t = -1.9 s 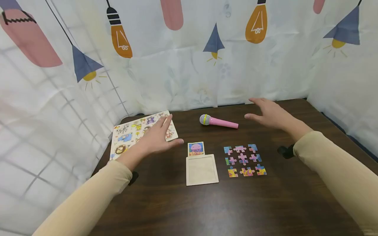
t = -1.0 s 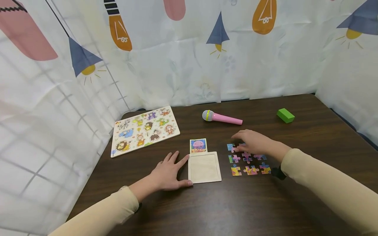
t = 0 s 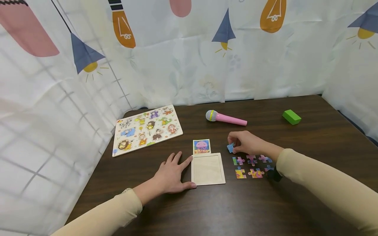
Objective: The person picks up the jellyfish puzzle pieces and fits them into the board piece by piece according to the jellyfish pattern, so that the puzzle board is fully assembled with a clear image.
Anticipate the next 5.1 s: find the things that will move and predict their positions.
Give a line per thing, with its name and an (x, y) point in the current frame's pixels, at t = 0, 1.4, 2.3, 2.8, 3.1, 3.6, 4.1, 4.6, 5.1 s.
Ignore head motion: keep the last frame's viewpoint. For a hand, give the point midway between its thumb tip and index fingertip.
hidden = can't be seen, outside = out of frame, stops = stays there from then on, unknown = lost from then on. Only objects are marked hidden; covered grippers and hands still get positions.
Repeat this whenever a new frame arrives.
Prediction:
blue and pink corner puzzle piece: (231, 148) (198, 161) stops
pink jellyfish head puzzle piece: (248, 148) (248, 148) (248, 148) (248, 148) (248, 148) (247, 148) (242, 143) (221, 150) (206, 160)
right hand: (227, 150) (197, 163) (206, 157) (242, 145) (246, 146) (245, 148) (238, 145) (217, 150) (203, 160)

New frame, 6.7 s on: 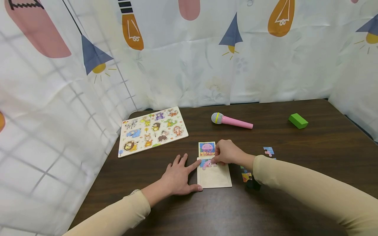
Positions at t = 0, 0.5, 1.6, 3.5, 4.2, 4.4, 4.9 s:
blue and pink corner puzzle piece: (269, 151) (269, 151) (269, 151) (243, 152) (222, 163) stops
right hand: (209, 163) (210, 162) (254, 145) (237, 151) (218, 163) stops

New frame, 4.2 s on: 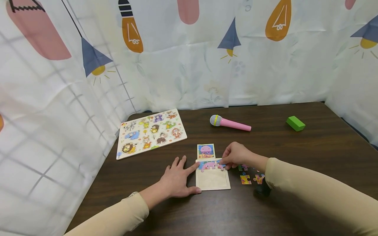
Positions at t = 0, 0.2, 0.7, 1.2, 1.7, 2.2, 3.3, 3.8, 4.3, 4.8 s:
right hand: (216, 164) (216, 165) (216, 164) (214, 164) (214, 165) (214, 165) (215, 165) (215, 165) (218, 162) (236, 156)

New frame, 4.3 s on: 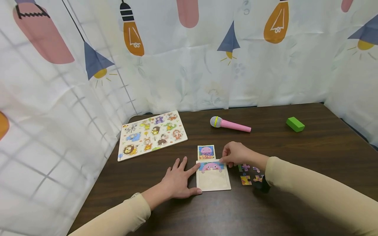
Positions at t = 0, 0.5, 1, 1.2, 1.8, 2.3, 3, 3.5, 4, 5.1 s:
green, blue and pink edge puzzle piece: (244, 168) (244, 168) (243, 166) (243, 166) (241, 164) (233, 158) (216, 170) (207, 172) (204, 174) (204, 173)
right hand: (218, 163) (236, 157) (239, 167) (239, 169) (237, 165) (228, 158) (212, 168) (204, 173) (201, 176) (201, 176)

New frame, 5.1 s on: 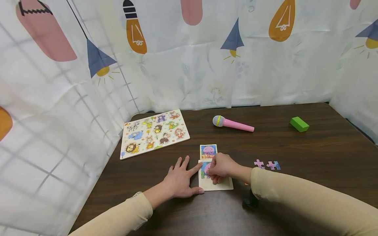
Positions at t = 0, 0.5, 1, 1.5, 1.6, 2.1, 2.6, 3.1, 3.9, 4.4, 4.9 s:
pink four-tab puzzle piece: (259, 164) (259, 164) (259, 164) (259, 164) (259, 165) (258, 161) (253, 158) (236, 162) (215, 172) stops
right hand: (203, 176) (207, 172) (235, 161) (254, 163) (254, 165) (252, 165) (248, 158) (230, 162) (210, 173) stops

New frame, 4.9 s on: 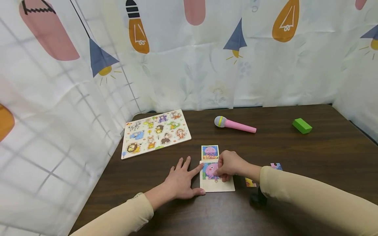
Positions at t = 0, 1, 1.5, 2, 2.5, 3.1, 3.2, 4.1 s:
pink and blue edge puzzle piece: (276, 167) (276, 167) (276, 167) (276, 167) (275, 166) (274, 164) (274, 163) (239, 162)
right hand: (212, 175) (213, 176) (228, 165) (259, 160) (275, 167) (273, 165) (273, 164) (237, 161)

